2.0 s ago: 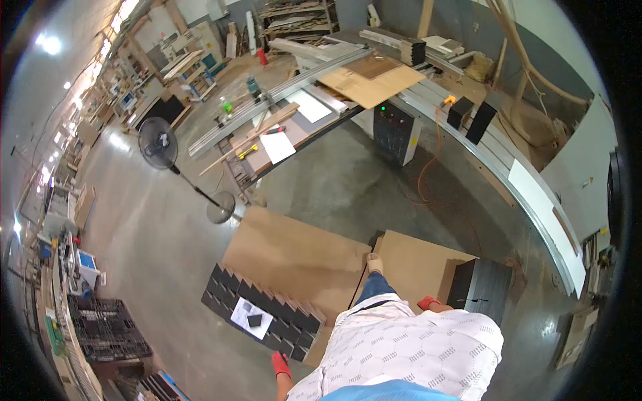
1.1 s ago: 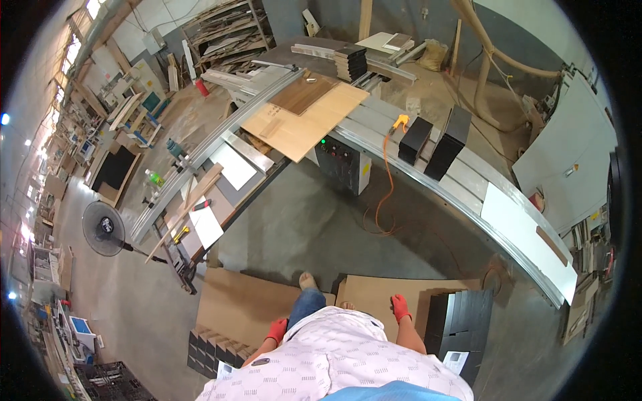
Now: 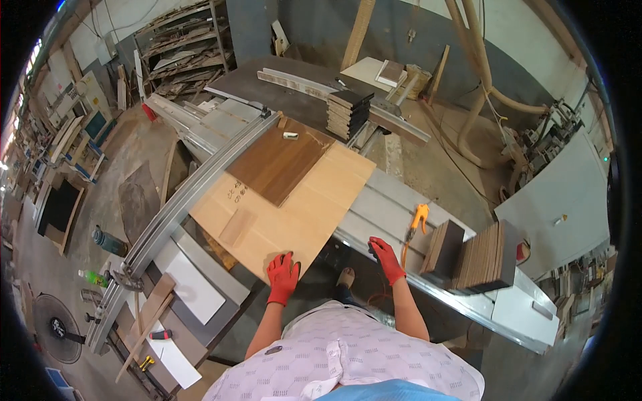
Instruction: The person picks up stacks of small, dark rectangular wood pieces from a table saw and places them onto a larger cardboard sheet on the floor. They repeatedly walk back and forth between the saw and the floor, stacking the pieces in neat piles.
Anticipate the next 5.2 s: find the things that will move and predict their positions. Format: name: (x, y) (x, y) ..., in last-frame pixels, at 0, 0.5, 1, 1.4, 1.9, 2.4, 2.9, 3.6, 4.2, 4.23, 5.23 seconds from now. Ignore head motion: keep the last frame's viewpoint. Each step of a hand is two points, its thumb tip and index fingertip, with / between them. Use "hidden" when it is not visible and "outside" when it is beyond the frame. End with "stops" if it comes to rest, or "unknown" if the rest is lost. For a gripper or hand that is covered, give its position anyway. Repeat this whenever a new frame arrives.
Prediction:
stack of small dark angled wood pieces: (347, 114) (347, 114) (343, 121) (349, 122) (364, 132) (342, 178) (355, 174) (354, 182) (347, 174) (350, 173) (355, 179)
left hand: (298, 265)/(290, 254) (304, 159)/(310, 158) (319, 126)/(318, 113) (325, 140)/(330, 122) (341, 144)/(343, 145) (315, 195)/(317, 190) (324, 186)/(328, 177) (334, 205)/(328, 191) (323, 158)/(333, 168) (330, 159)/(338, 167) (326, 186)/(325, 182)
right hand: (373, 243)/(369, 239) (371, 159)/(363, 164) (366, 133)/(357, 143) (366, 126)/(354, 125) (384, 137)/(372, 137) (361, 184)/(350, 180) (380, 173)/(366, 176) (373, 187)/(363, 185) (372, 165)/(354, 168) (374, 165)/(356, 166) (368, 200)/(363, 199)

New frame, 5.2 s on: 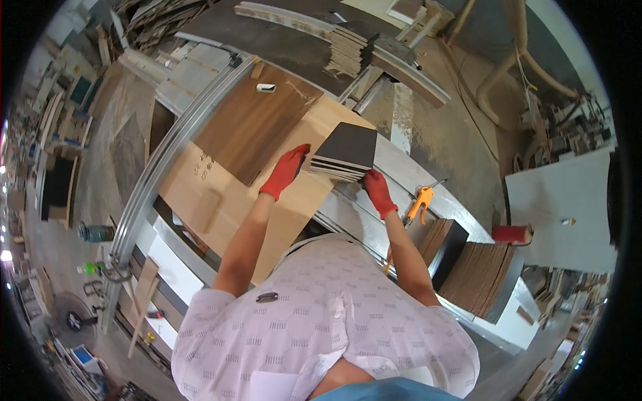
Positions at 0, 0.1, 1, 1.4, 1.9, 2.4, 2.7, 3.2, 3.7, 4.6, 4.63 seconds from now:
stack of small dark angled wood pieces: (344, 151) (341, 152) (337, 148) (335, 152) (335, 152) (332, 152) (332, 153) (332, 154) (332, 153) (325, 153) (324, 153)
left hand: (307, 158)/(307, 149) (310, 176)/(304, 165) (316, 170)/(310, 144) (315, 171)/(309, 147) (312, 170)/(309, 155) (311, 173)/(305, 165) (311, 172)/(298, 172) (310, 176)/(298, 167) (309, 175)/(294, 171) (305, 183)/(296, 179) (307, 183)/(297, 180)
right hand: (361, 175)/(355, 171) (354, 191)/(356, 183) (356, 176)/(370, 171) (356, 176)/(370, 176) (353, 178)/(363, 179) (350, 181)/(358, 180) (350, 180)/(358, 181) (349, 181)/(358, 182) (349, 181)/(358, 185) (346, 189)/(351, 186) (345, 188)/(350, 186)

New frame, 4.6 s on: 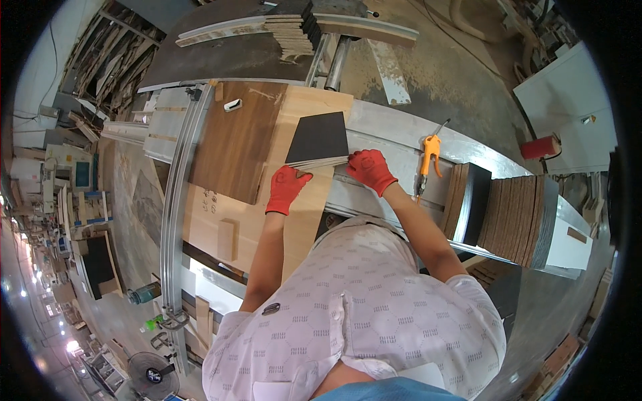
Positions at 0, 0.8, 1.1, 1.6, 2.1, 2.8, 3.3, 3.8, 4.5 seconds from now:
stack of small dark angled wood pieces: (318, 140) (307, 142) (311, 142) (313, 140) (319, 140) (341, 117) hidden hidden (313, 148)
left hand: (309, 178)/(300, 178) (303, 172)/(295, 176) (286, 176)/(274, 152) (288, 166)/(285, 146) (284, 159)/(290, 143) (286, 182)/(281, 171) (274, 212)/(277, 202) (278, 194)/(294, 184) (279, 185)/(296, 172)
right hand: (350, 168)/(354, 164) (348, 163)/(351, 162) (359, 116)/(344, 122) (337, 102)/(330, 116) (335, 110)/(323, 118) (350, 111)/(338, 115) (283, 176)/(290, 179) (274, 187)/(285, 192) (342, 152)/(342, 168)

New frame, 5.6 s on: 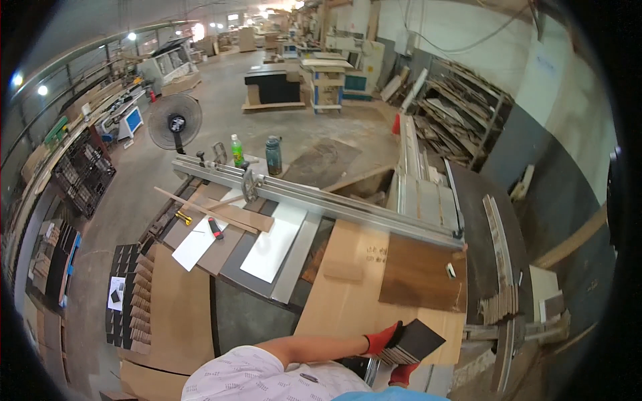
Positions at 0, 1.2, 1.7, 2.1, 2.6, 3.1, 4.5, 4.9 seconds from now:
stack of small dark angled wood pieces: (411, 343) (400, 347) (395, 344) (398, 351) (409, 346) (381, 331) (127, 316) (104, 284)
left hand: (398, 318)/(408, 327) (399, 327)/(408, 318) (382, 326)/(389, 331) (393, 327)/(394, 334) (401, 323)/(408, 336) (349, 317)/(361, 317) (115, 326)/(121, 322) (92, 298)/(97, 291)
right hand: (421, 342)/(414, 334) (434, 353)/(428, 345) (417, 352)/(411, 339) (420, 357)/(415, 343) (430, 350)/(420, 335) (400, 329)/(381, 320) (127, 329)/(127, 322) (109, 292)/(107, 288)

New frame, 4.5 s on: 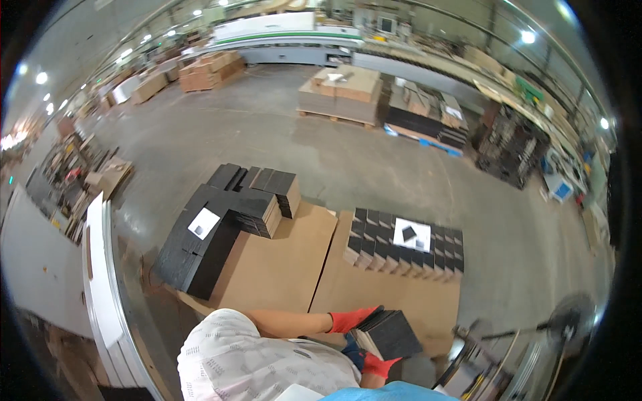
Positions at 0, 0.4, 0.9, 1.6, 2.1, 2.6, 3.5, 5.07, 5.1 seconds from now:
stack of small dark angled wood pieces: (389, 336) (442, 285) (482, 270) (485, 282) (459, 298) (451, 298) (448, 294) (458, 284) (457, 285)
left hand: (379, 311)/(384, 314) (419, 266)/(426, 271) (455, 260)/(459, 267) (473, 272)/(470, 276) (450, 294)/(446, 296) (443, 292)/(441, 294) (423, 290)/(423, 295) (439, 297)/(437, 291) (437, 298)/(435, 293)
right hand: (373, 330)/(382, 329) (424, 297)/(429, 286) (488, 287)/(479, 268) (475, 305)/(472, 294) (451, 318)/(449, 311) (444, 316)/(441, 310) (450, 307)/(448, 302) (457, 290)/(454, 288) (457, 290)/(453, 289)

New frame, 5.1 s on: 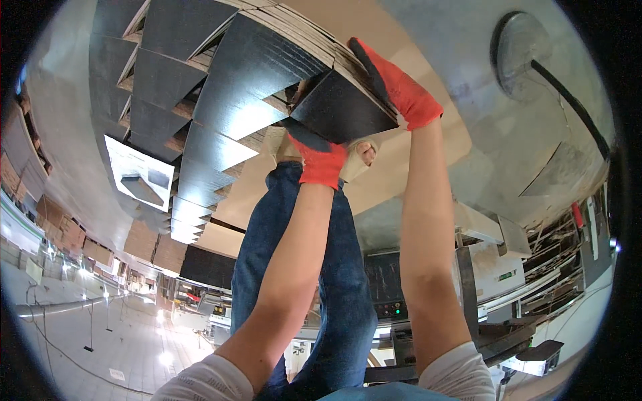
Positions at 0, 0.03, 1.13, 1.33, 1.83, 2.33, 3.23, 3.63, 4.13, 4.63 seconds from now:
left hand: (334, 117)/(313, 98) (335, 117)/(317, 98) (314, 131)/(315, 121) (293, 155)/(304, 153) (253, 240)/(261, 234) outside/(207, 361) (351, 360)/(349, 342) (336, 372)/(345, 362) (353, 356)/(358, 347) (372, 351)/(375, 346)
right hand: (363, 61)/(350, 42) (365, 57)/(352, 41) (428, 90)/(405, 83) (403, 160)/(381, 155) (337, 285)/(337, 259) (348, 346)/(347, 339) (245, 305)/(241, 293) (284, 312)/(283, 306) (332, 324)/(333, 320) (356, 335)/(352, 336)

